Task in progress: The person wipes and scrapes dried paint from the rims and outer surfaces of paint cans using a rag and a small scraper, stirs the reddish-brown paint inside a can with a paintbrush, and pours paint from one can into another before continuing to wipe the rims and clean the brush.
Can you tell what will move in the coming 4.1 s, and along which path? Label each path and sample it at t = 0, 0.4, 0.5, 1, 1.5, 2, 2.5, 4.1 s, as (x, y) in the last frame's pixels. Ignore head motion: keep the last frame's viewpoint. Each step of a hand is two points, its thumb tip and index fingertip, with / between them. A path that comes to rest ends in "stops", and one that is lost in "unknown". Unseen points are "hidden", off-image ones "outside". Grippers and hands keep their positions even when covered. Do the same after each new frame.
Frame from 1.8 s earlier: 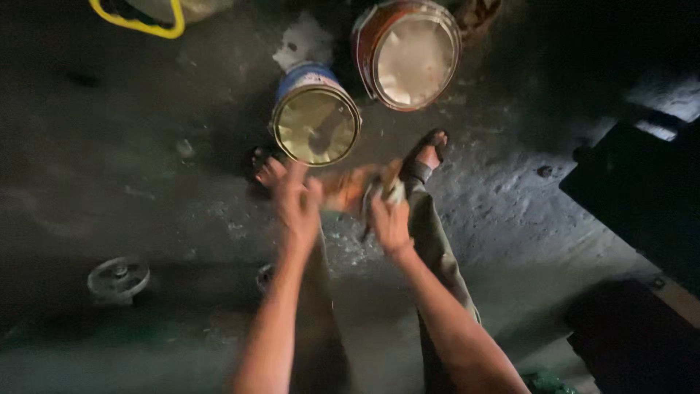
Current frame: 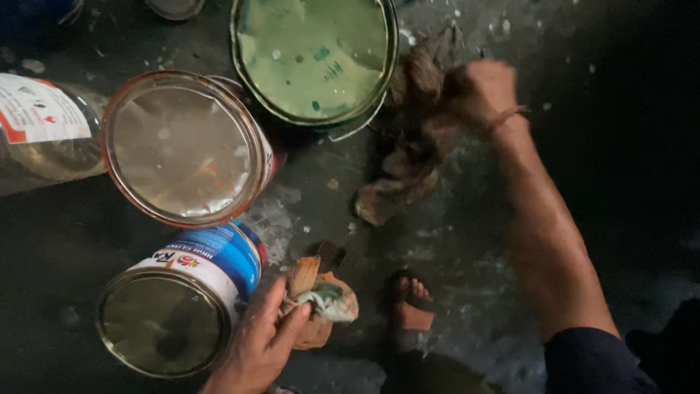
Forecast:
paintbrush: (297, 290) (324, 290) (322, 282) (325, 253) (325, 263) (334, 291) (349, 285) (354, 291)
orange and white stained rag: (326, 306) (348, 310) (342, 312) (341, 294) (322, 298) (326, 298) (440, 222) (488, 173)
thin metal scraper: hidden (442, 4) (461, 48) (470, 66) (480, 84) stops
left hand: (306, 312)/(294, 278) (327, 302)/(319, 277) (322, 300)/(315, 281) (329, 278)/(317, 255) (343, 303)/(337, 305) (350, 308)/(352, 314) (349, 312)/(352, 324) (351, 308)/(345, 287)
right hand: (444, 70)/(455, 65) (460, 17)/(462, 9) (459, 59)/(463, 51) (364, 254)/(368, 222) (351, 246)/(353, 232) (340, 272)/(342, 265) (461, 179)/(444, 184) (511, 155)/(475, 141)

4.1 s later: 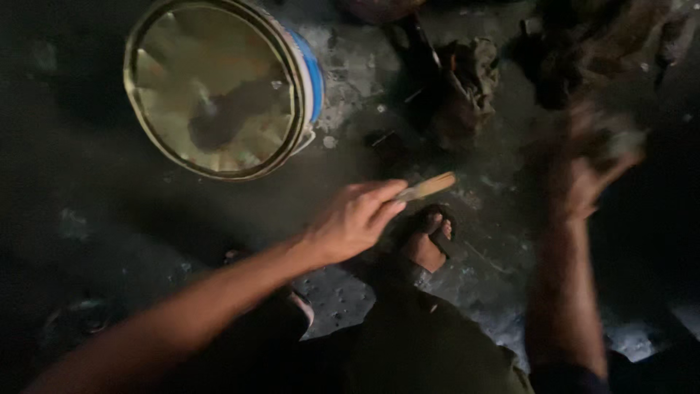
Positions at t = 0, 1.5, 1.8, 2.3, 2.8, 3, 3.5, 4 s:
paintbrush: (413, 192) (222, 4) (300, 45) (345, 117) (298, 126) (306, 125) (290, 111) (305, 114)
slotted metal bracket: (424, 49) (388, 110) (392, 43) (410, 97) (411, 125) (413, 121) (412, 141) (414, 163)
left hand: (404, 206)/(402, 185) (197, 14)/outside (289, 9)/outside (350, 80)/(347, 70) (291, 84)/(300, 60) (301, 84)/(308, 68) (292, 78)/(299, 63) (309, 85)/(310, 82)
right hand: (599, 151)/(583, 116) (410, 88)/(428, 111) (420, 26)/(441, 40) (417, 94)/(452, 103) (432, 107)/(438, 99) (434, 111)/(402, 84) (418, 127)/(445, 135) (414, 147)/(419, 150)

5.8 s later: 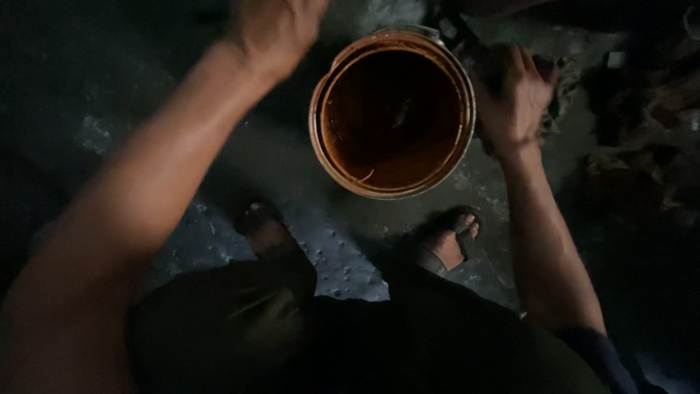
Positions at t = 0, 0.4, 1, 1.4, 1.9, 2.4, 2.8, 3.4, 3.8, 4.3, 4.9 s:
blue and white paint can: (392, 113) (392, 111) (407, 147) (412, 149) (364, 134) (329, 131) (331, 126) stops
gold can lid: (394, 123) (394, 123) (394, 123) (394, 123) (394, 123) (394, 123) outside outside outside (365, 110) outside
paintbrush: hidden hidden (321, 93) (341, 95) (230, 67) (221, 66) outside (274, 2) (189, 25) (267, 78) (234, 121)
right hand: (472, 71)/(489, 66) (447, 148)/(467, 124) (397, 190)/(399, 172) (385, 194)/(386, 177) (372, 182)/(402, 135) (401, 159)/(420, 121) outside outside (450, 113)/(456, 72) (406, 197)/(389, 179) (428, 29)/outside

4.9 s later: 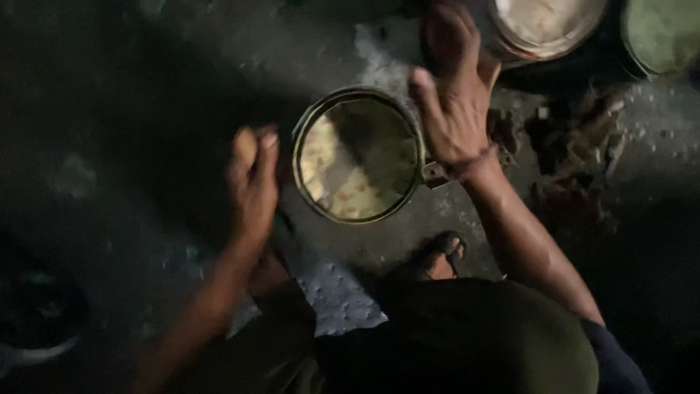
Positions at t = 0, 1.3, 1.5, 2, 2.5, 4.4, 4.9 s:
red paint can with orange stains: (530, 31) (458, 25) (444, 40) (506, 51) (498, 172) (361, 196) (343, 195)
silver can lid: (547, 19) (470, 10) (450, 32) (522, 43) (501, 210) (354, 203) (329, 206)
paintbrush: (245, 159) outside outside outside hidden hidden (249, 177)
left hand: (276, 145)/(274, 136) outside outside outside (417, 159)/(446, 111) (292, 172)/(281, 157) (278, 180)/(279, 164)
right hand: (420, 87)/(444, 44) (422, 84)/(492, 55) (342, 163)/(394, 113) (414, 115)/(477, 100) (413, 238)/(475, 199) (381, 263)/(416, 205) (603, 164)/(632, 168)

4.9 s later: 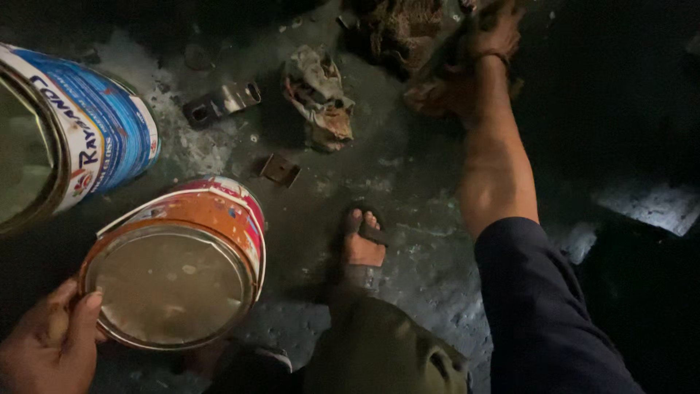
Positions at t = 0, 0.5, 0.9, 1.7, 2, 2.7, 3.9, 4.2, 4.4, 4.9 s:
red paint can with orange stains: (177, 263) (186, 263) (168, 275) stops
silver can lid: (166, 287) (182, 273) (168, 286) stops
paintbrush: (55, 326) (86, 309) (124, 301) (132, 296) (130, 300) (108, 307) (105, 292) (115, 305) (210, 271) (233, 249)
thin metal scraper: hidden hidden (284, 211) (261, 218) (276, 220) (269, 220) (274, 227) (271, 223) (306, 199) (283, 184)
left hand: (97, 299)/(93, 279) (110, 288)/(96, 269) (130, 258)/(97, 243) (124, 254)/(107, 242) (130, 260)/(114, 247) (109, 267)/(101, 245) (112, 260)/(105, 241) (138, 266)/(109, 235) (197, 241)/(204, 224) (216, 237)/(213, 229)
right hand: outside (472, 37)/(471, 36) (312, 210)/(323, 217) (290, 213)/(328, 203) (289, 212)/(316, 208) (280, 211)/(304, 221) (282, 207)/(319, 228) (281, 210)/(319, 227) (304, 211)/(327, 208) (269, 212)/(275, 191)

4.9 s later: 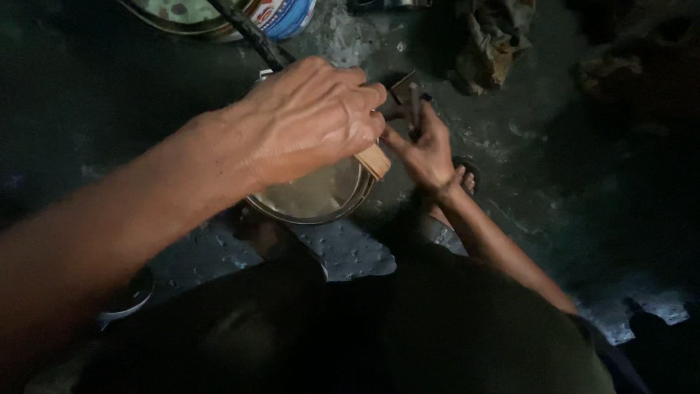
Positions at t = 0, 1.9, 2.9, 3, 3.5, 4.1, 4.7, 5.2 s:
red paint can with orange stains: (312, 159) (312, 159) (335, 133) (337, 133) (328, 146) (304, 143) (294, 130) (238, 86)
silver can lid: (312, 177) outside hidden hidden hidden hidden hidden hidden
paintbrush: (359, 148) outside (198, 126) (231, 132) (124, 188) (62, 253) (110, 318) (81, 124)
crumpled gray-brown rag: (492, 44) (493, 24) (434, 100) (429, 105) hidden hidden hidden hidden
thin metal scraper: (415, 107) hidden (456, 135) (456, 135) (456, 135) (456, 135) (456, 135) hidden
left hand: (349, 128)/(349, 120) (357, 25)/outside (223, 129)/(231, 123) (260, 150)/(261, 133) (172, 191)/(157, 152) (158, 237)/(91, 166) (135, 238)/(76, 195) (126, 174)/(108, 156)
right hand: (383, 131)/(396, 112) (484, 44)/(502, 17) (430, 120)/(427, 105) (417, 139)/(405, 129) (410, 187)/(401, 160) (371, 170)/(361, 137) (377, 164)/(367, 126) (333, 130)/(315, 73)

